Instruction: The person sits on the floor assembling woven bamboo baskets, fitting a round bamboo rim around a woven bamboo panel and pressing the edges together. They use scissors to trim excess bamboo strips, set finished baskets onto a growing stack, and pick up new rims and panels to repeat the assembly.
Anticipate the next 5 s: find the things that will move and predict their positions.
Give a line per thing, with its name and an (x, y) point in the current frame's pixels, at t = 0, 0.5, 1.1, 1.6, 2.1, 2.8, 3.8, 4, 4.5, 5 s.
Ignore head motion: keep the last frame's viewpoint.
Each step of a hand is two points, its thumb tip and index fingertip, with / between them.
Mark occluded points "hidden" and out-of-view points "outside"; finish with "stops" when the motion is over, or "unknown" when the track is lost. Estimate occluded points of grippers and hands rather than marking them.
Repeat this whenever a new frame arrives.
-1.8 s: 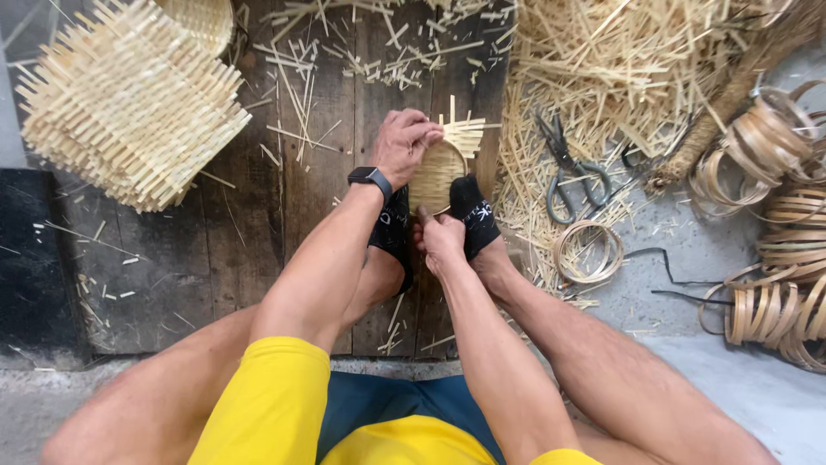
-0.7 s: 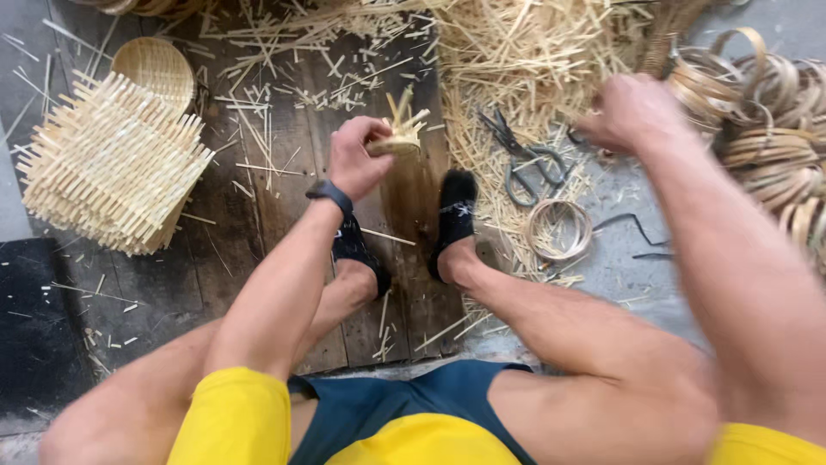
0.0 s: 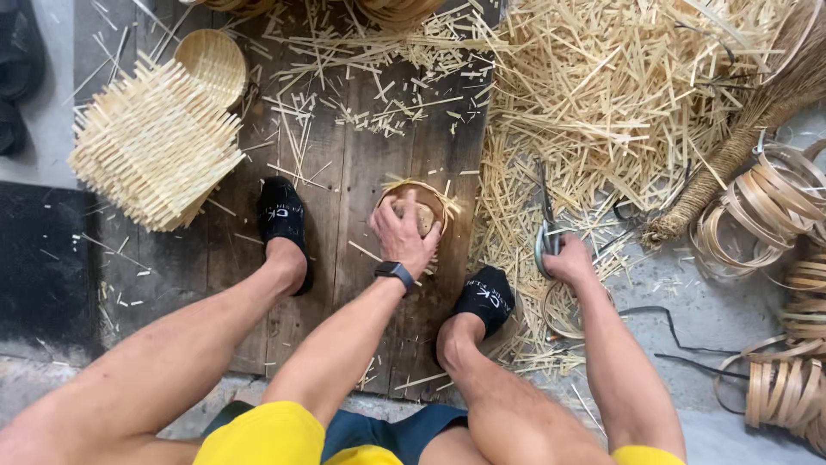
small round woven bamboo basket: (416, 211) (428, 212) (433, 215) (433, 221) (430, 223) stops
large metal scissors: (547, 226) (514, 249) (491, 237) (491, 225) (492, 224) (493, 218) (494, 223) (490, 220) (498, 224) (496, 224)
round wooden mold with handle: (417, 216) (429, 216) (433, 220) (433, 224) (434, 226) (429, 225) stops
left hand: (438, 224)/(413, 187) (436, 239)/(431, 195) (433, 245)/(432, 204) (427, 248)/(438, 208) (435, 240)/(437, 207) (417, 241)/(434, 212) (421, 255)/(448, 239) (417, 252)/(448, 236) (407, 244)/(440, 214) (413, 251)/(438, 230)
right hand: (537, 253)/(553, 239) (478, 267)/(482, 276) (497, 259)/(524, 252) (505, 239)/(527, 239) (510, 238)/(527, 234) (502, 243)/(529, 222) (509, 240)/(529, 230) (507, 236)/(523, 230) (515, 231)/(526, 228) (519, 236)/(530, 235)

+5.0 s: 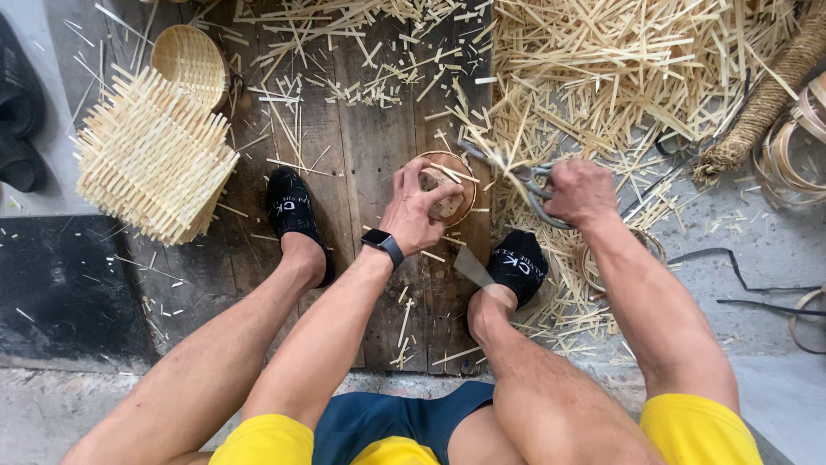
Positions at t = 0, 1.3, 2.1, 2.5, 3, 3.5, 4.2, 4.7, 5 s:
small round woven bamboo basket: (441, 189) (457, 214) (458, 203) (466, 186) (436, 185) outside outside stops
large metal scissors: (519, 178) (585, 154) stops
round wooden mold with handle: (443, 194) (459, 216) (460, 203) (482, 209) (486, 200) (504, 200) (446, 183) (433, 172) (433, 172)
square woven bamboo panel: (156, 152) (156, 152) (156, 152) (156, 152) (156, 152) (156, 152) (156, 152) (138, 122) (215, 75)
left hand: (432, 220)/(455, 194) (446, 189)/(438, 178) (436, 211)/(443, 210) (460, 200)/(446, 183) (414, 134)/(419, 147) outside (379, 156)/(374, 136) (188, 146)/(176, 131) (269, 128)/(267, 124)
right hand: (549, 187)/(561, 184) (489, 198)/(491, 198) (486, 214)/(491, 219) (485, 208)/(479, 204) (511, 204)/(495, 194) (529, 202)/(506, 208) (470, 186)/(467, 173) (479, 184)/(473, 173) (506, 169)/(490, 164)

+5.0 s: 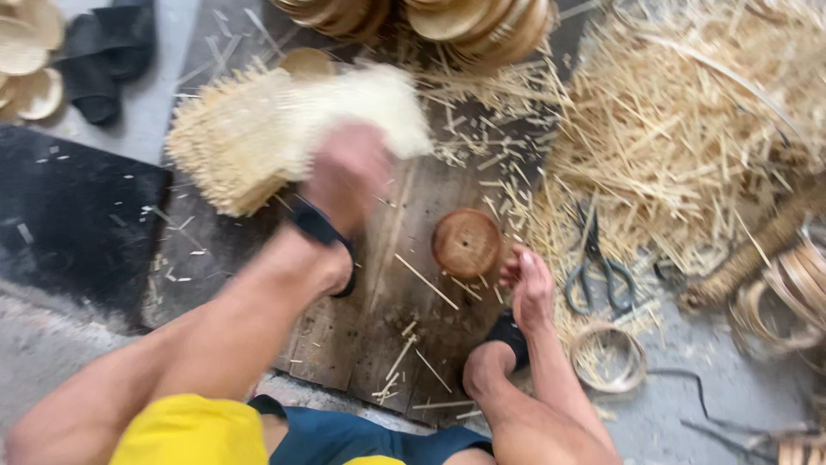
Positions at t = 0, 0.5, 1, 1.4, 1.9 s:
square woven bamboo panel: (355, 116) (471, 246) (461, 254) stops
round bamboo rim: (608, 358) (608, 358) (608, 358) (608, 358) (656, 322)
left hand: (370, 165)/(370, 162) (438, 243)/(422, 223) (424, 249)/(411, 227) (393, 232)/(370, 210) (439, 216)/(429, 196)
right hand: (529, 257)/(515, 249) (495, 264)/(501, 259) (503, 277)/(515, 270) (633, 380)/(656, 381) (664, 329)/(667, 328)

